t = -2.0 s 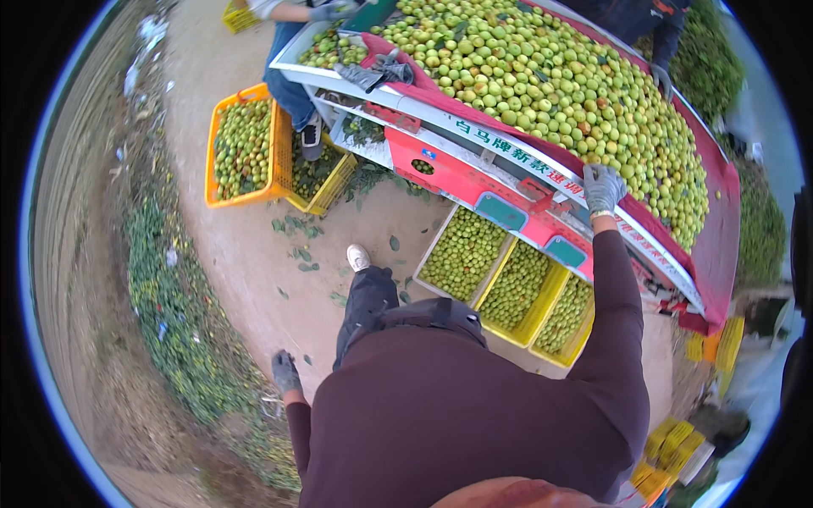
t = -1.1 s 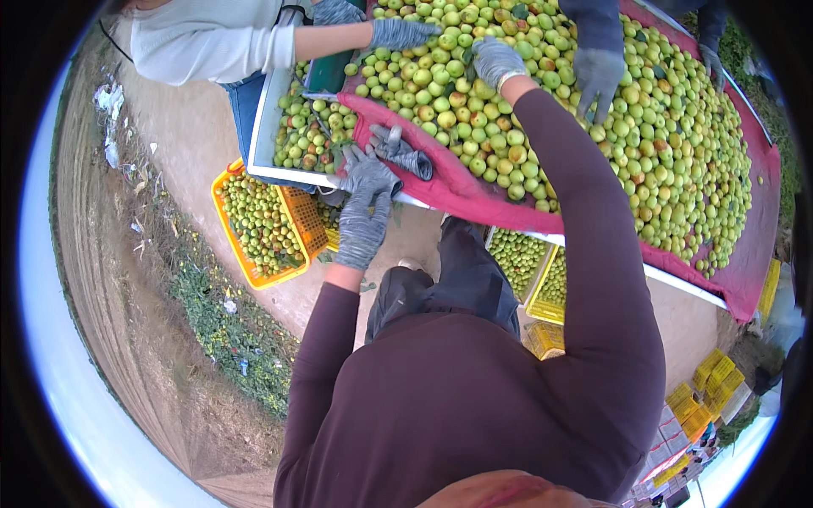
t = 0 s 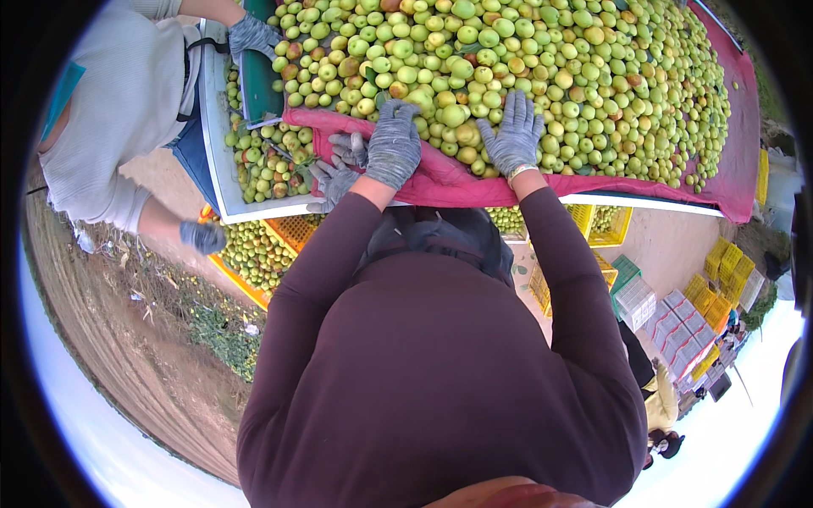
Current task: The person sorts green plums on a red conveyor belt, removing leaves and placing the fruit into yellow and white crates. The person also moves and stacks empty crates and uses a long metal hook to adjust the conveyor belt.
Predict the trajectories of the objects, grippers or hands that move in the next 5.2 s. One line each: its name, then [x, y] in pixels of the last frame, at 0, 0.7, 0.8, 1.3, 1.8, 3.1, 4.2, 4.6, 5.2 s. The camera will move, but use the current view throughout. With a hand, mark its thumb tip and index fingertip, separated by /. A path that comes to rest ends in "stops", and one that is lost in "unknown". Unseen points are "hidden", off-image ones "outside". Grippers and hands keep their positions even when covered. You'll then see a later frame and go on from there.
handful of green plums: hidden [433, 147] [453, 138] [469, 138] [482, 139] [492, 149] [342, 219] [275, 327] hidden
green leaf: [584, 170] [584, 170] [584, 170] [584, 170] [584, 170] hidden [528, 123] [271, 301] hidden
left hand: [415, 125]/[417, 109] [445, 131]/[434, 97] [459, 137]/[460, 106] [477, 117]/[478, 116] [474, 106]/[495, 119] [472, 118]/[507, 117] [302, 218]/[328, 187] [254, 336]/[258, 315] [359, 163]/[349, 149]
right hand: [481, 122]/[512, 95] [459, 109]/[464, 85] [523, 87]/[527, 73] [558, 80]/[555, 64] [574, 75]/[574, 66] [617, 141]/[632, 141] [531, 134]/[525, 124] [283, 301]/[273, 297] [522, 129]/[540, 93]

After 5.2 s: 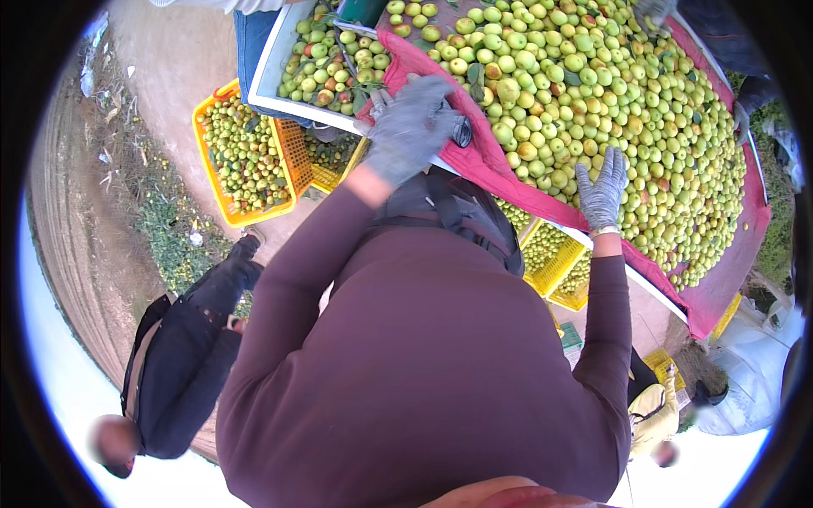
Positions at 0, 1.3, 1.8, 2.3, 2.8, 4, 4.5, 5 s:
green plum: hidden [467, 137] [434, 132] hidden hidden hidden hidden hidden
left hand: [432, 109]/[431, 92] [475, 141]/[469, 125] [445, 128]/[432, 112] [469, 125]/[440, 96] [382, 125]/[377, 117] [470, 116]/[450, 80] [504, 130]/[496, 94] unknown
right hand: [575, 163]/[605, 144] [506, 90]/[526, 59] [523, 101]/[532, 81] [528, 124]/[536, 103] [500, 149]/[520, 98] [462, 54]/[475, 30] [605, 104]/[629, 89] [589, 108]/[623, 101]

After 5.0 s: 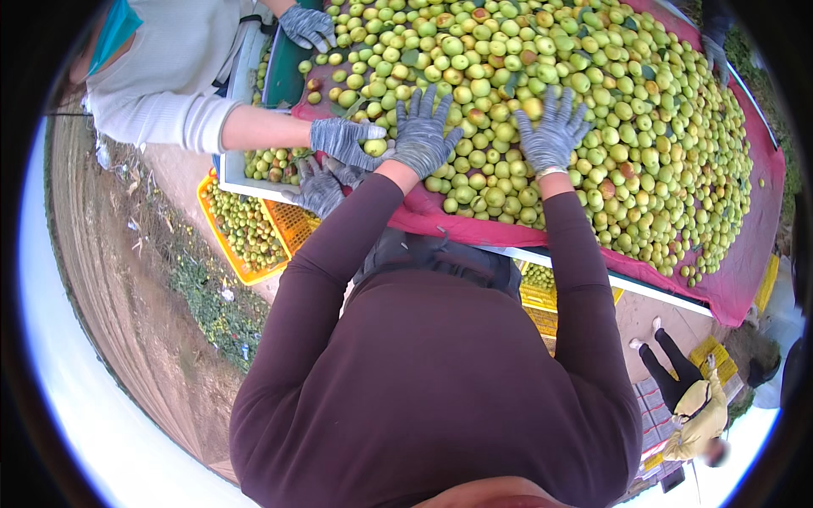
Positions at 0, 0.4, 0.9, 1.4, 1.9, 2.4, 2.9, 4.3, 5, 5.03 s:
handful of green plums: hidden hidden hidden hidden hidden hidden hidden [468, 138] [433, 121] [447, 124]
right hand: [517, 110]/[556, 87] [467, 110]/[510, 84] [465, 118]/[468, 97] [541, 67]/[567, 47] [448, 86]/[470, 62] [402, 114]/[403, 89] [563, 101]/[580, 86] [604, 105]/[604, 98] [609, 109]/[610, 108] [608, 110]/[610, 110]

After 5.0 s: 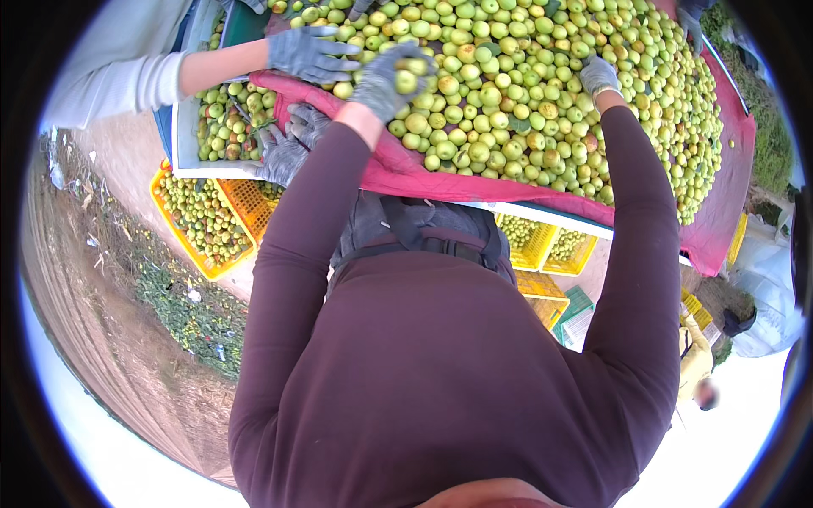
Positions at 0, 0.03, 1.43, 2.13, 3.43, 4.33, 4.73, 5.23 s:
handful of green plums: [409, 75] [424, 79] [428, 126] [440, 112] hidden hidden hidden hidden
left hand: [406, 45]/[418, 54] [422, 46]/[432, 54] [419, 94]/[443, 99] [407, 81]/[442, 82] [360, 109]/[339, 74] [362, 101]/[340, 72] [311, 73]/[292, 56] [392, 107]/[381, 86]
right hand: [585, 67]/[585, 66] [583, 68]/[585, 68] [522, 64]/[536, 52] [478, 104]/[498, 79] [445, 141]/[461, 88] [380, 87]/[392, 44] [480, 50]/[495, 27] outside

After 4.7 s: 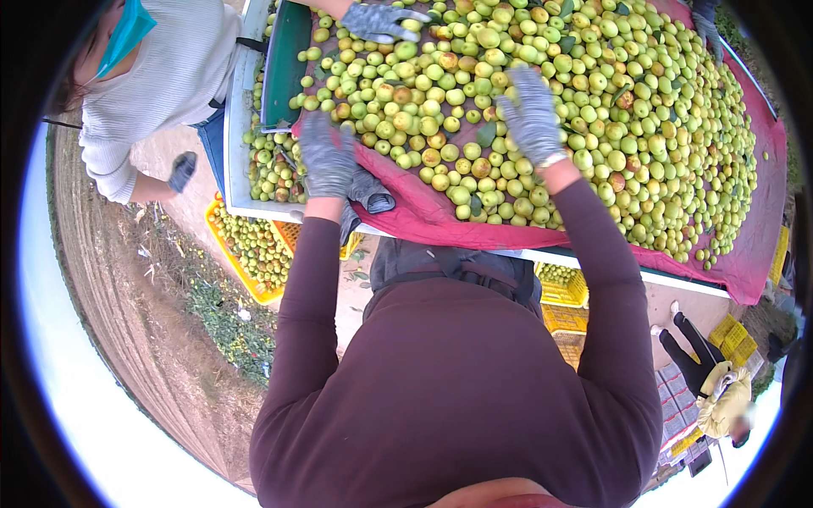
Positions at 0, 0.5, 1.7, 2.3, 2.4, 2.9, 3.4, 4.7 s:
left hand: [347, 127]/[328, 111] [425, 157]/[414, 137] [457, 161]/[451, 138] [410, 128]/[402, 113] [395, 132]/[388, 119] [368, 127]/[358, 116] [496, 185]/[502, 148] [389, 92]/[387, 82]
right hand: [501, 97]/[512, 71] [458, 27]/[451, 16] [567, 96]/[604, 81] [465, 117]/[504, 75] [448, 116]/[481, 72] [435, 119]/[443, 87] [551, 219]/[554, 165] [411, 143]/[418, 117]

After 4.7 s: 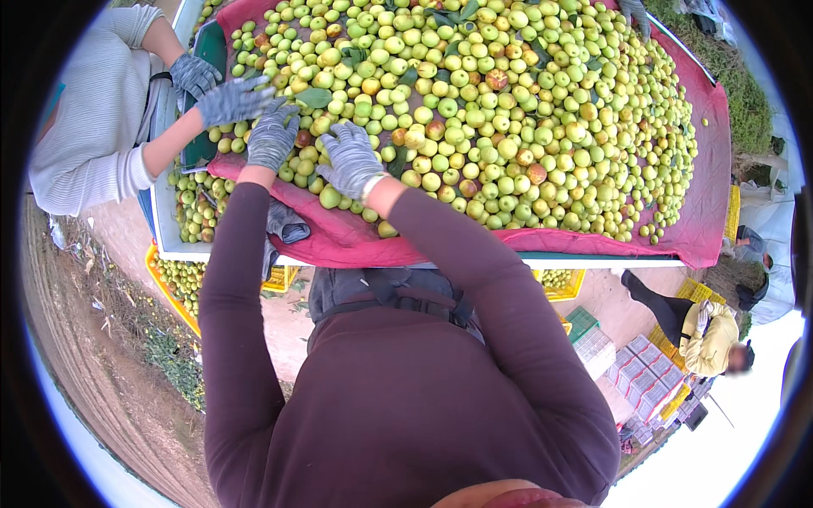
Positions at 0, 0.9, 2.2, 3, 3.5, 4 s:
handful of green plums: hidden [388, 180] [362, 211] [350, 212] [267, 257] [212, 292]
left hand: [297, 118]/[295, 108] [386, 178]/[395, 153] [373, 209]/[370, 206] [361, 206]/[356, 205] [380, 182]/[395, 192] [195, 276]/[208, 277]
right hand: [321, 168]/[326, 140] [464, 122]/[476, 99] [574, 78]/[579, 63] [603, 61]/[604, 51] [370, 218]/[387, 202] [359, 289]/[357, 282]

